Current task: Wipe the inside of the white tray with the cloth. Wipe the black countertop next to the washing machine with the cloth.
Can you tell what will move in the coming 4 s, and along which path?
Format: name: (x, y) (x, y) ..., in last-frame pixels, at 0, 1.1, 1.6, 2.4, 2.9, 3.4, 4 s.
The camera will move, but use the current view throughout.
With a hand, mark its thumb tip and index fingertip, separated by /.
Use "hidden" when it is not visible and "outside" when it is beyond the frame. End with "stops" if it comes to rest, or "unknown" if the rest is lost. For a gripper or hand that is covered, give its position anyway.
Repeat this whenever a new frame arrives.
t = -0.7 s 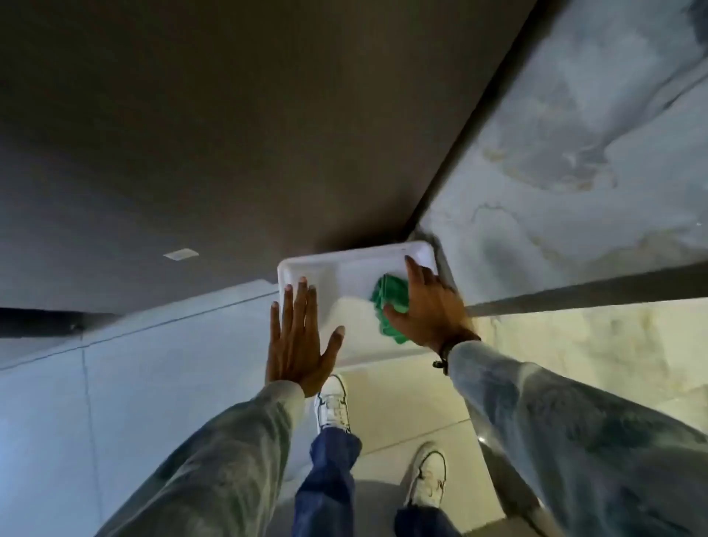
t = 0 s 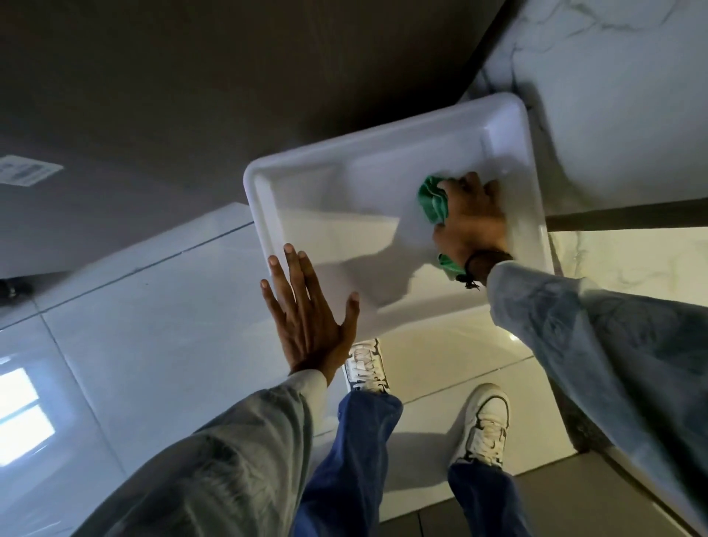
green cloth: (445, 217) (596, 356) (522, 265) (520, 267) (551, 292) (564, 314) (548, 345)
left hand: (353, 291)/(299, 254) (518, 343)/(517, 304) (482, 286)/(476, 257) (482, 285)/(477, 256) (484, 287)/(478, 257) (496, 301)/(489, 271) (498, 306)/(493, 277)
right hand: (441, 230)/(444, 190) (607, 349)/(605, 348) (519, 267)/(545, 252) (514, 274)/(533, 255) (547, 292)/(569, 281) (561, 308)/(584, 304) (540, 347)/(563, 338)

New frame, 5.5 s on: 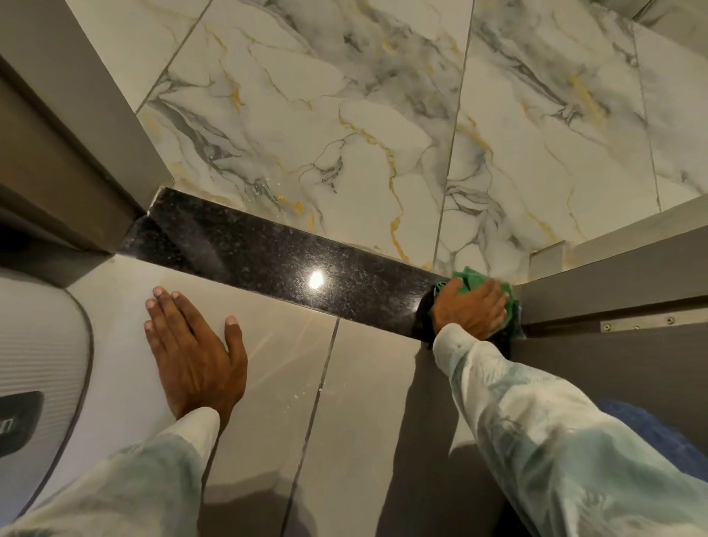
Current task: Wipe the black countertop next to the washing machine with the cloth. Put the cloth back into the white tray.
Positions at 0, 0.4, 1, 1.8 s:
green cloth: hidden (394, 290) (307, 257) hidden

